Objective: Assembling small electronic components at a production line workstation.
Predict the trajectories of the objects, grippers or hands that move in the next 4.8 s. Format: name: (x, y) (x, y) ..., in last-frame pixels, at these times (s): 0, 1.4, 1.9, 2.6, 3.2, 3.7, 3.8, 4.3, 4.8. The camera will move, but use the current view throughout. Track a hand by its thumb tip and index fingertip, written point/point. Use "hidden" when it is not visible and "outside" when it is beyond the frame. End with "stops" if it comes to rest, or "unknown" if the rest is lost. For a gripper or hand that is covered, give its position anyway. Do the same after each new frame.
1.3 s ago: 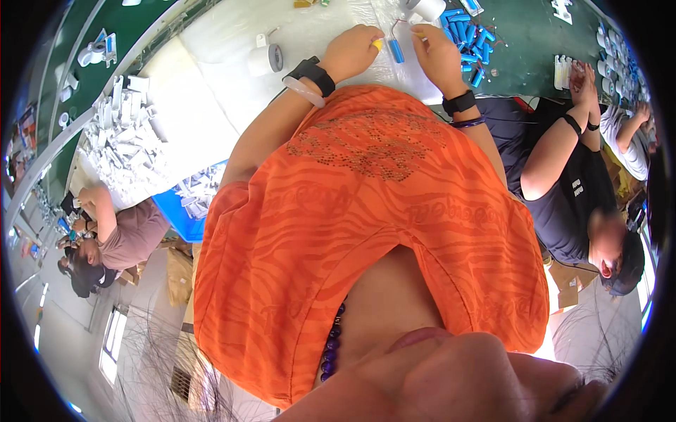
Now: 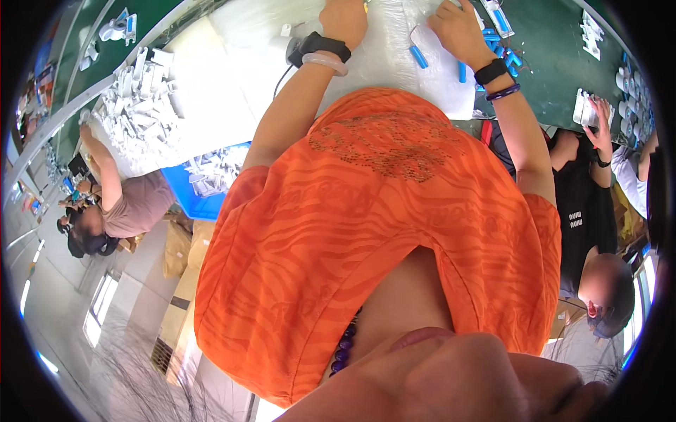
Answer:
white round lamp housing with grey rim: hidden (403, 108) (398, 103) (404, 114) (384, 109) (356, 85) (352, 93) (359, 89) (380, 99)
small green circuit board: hidden (387, 71) (385, 78) (390, 91) (359, 74) (346, 57) (355, 56) (375, 61) (386, 62)
blue cylindrical battery with wires: (418, 56) (418, 56) (418, 56) (418, 56) (418, 56) (418, 56) (417, 60) (425, 76) hidden
left hand: (359, 2)/outside (368, 75)/(382, 62) (361, 82)/(378, 71) (375, 92)/(384, 85) (365, 82)/(377, 74) (350, 70)/(358, 52) (350, 72)/(358, 53) (362, 71)/(374, 58) (373, 73)/(385, 59)
right hand: (439, 28)/(441, 30) (406, 83)/(400, 75) (401, 88)/(397, 83) (404, 95)/(398, 90) (383, 91)/(379, 84) (423, 34)/(434, 35) (411, 34)/(426, 33) (414, 45)/(409, 44) (402, 73)/(398, 63)

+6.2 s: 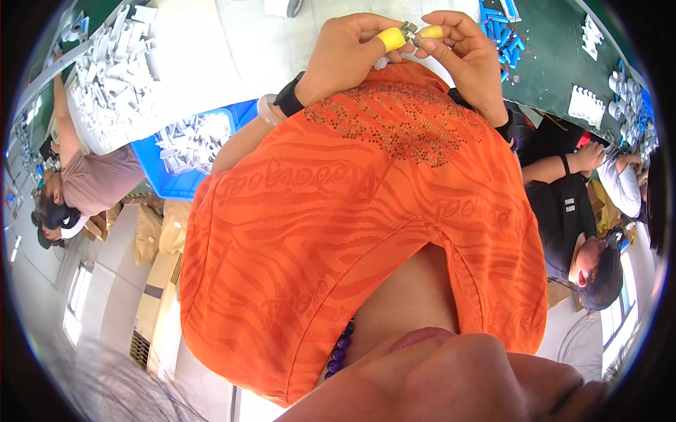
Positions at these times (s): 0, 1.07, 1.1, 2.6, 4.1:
white round lamp housing with grey rim: (382, 62) (396, 61) (398, 62) (417, 80) (424, 50)
small green circuit board: (409, 31) (418, 32) (419, 31) (385, 61) (336, 3)
left hand: (391, 38)/(400, 30) (401, 32)/(417, 26) (401, 32)/(419, 27) (367, 60)/(389, 43) (314, 8)/outside
right hand: (426, 44)/(423, 21) (434, 40)/(430, 17) (435, 40)/(431, 16) (424, 56)/(411, 32) (403, 67)/(427, 15)

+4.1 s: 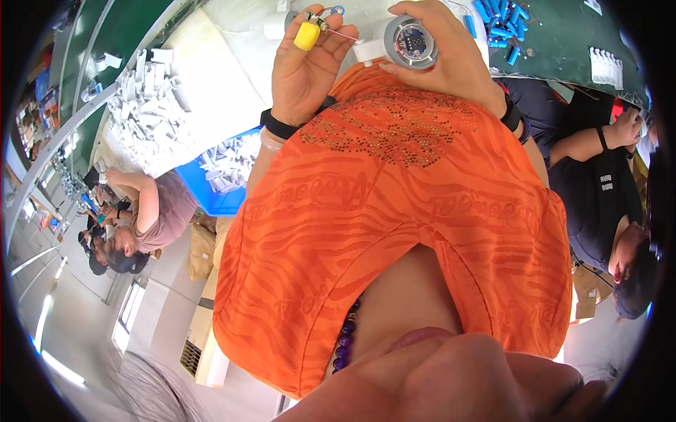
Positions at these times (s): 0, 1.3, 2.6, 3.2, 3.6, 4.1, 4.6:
white round lamp housing with grey rim: (408, 43) (427, 63) hidden (373, 20) (311, 11) (291, 29) (289, 27)
small green circuit board: (317, 20) (367, 70) hidden (307, 49) (248, 43) hidden hidden
blue cylindrical battery with wires: (335, 11) hidden hidden (315, 86) (279, 73) (269, 62) (315, 27)
left hand: (298, 30)/(313, 9) (371, 58)/(388, 54) (383, 108)/(382, 107) (305, 57)/(318, 53) (256, 51)/(254, 42) (244, 44)/(246, 36) (293, 9)/outside
right hand: (394, 65)/(398, 9) (433, 79)/(415, 47) (433, 103)/(428, 99) outside outside (303, 20)/(305, 18) (320, 30)/(316, 28)

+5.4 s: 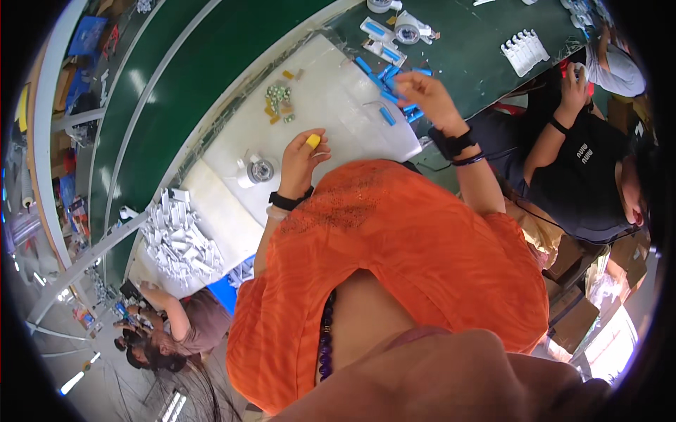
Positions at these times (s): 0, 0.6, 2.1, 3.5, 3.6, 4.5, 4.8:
blue cylindrical battery with wires: (392, 83) (442, 72) hidden hidden hidden hidden hidden
white round lamp housing with grey rim: (409, 32) (409, 32) (409, 32) (409, 32) (409, 32) (409, 32) (394, 54)
left hand: (313, 139)/(322, 133) (325, 140)/(333, 134) (317, 128)/(324, 123) (377, 127)/(377, 129) (379, 133)/(379, 139) (298, 120)/(302, 111) (282, 116)/(268, 102)
right hand: (401, 86)/(395, 82) (444, 75)/(445, 72) outside (395, 114)/(392, 120) (389, 126)/(388, 132) (394, 67)/(401, 63) (380, 45)/(380, 41)

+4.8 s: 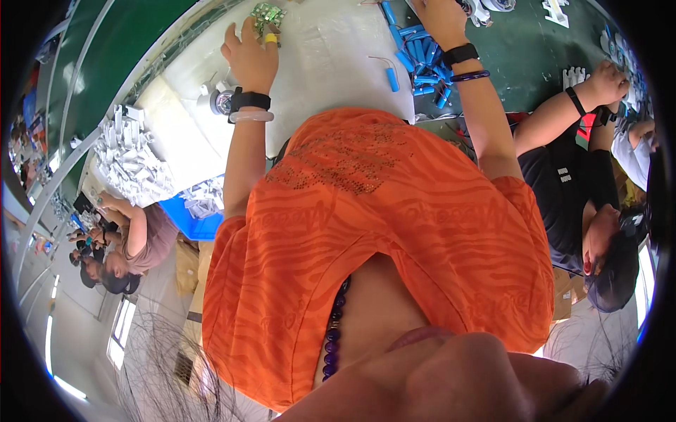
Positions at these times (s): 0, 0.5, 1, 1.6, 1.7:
white round lamp housing with grey rim: (433, 20) (390, 46) (394, 81) (398, 132) (401, 134)
left hand: (267, 39)/(254, 19) (385, 54)/(385, 25) (383, 110)/(384, 110) (361, 144)/(364, 142) (355, 142)/(358, 140)
right hand: outside (402, 36)/(402, 34) (395, 117)/(392, 109) (398, 150)/(402, 145) (399, 148)/(403, 144)

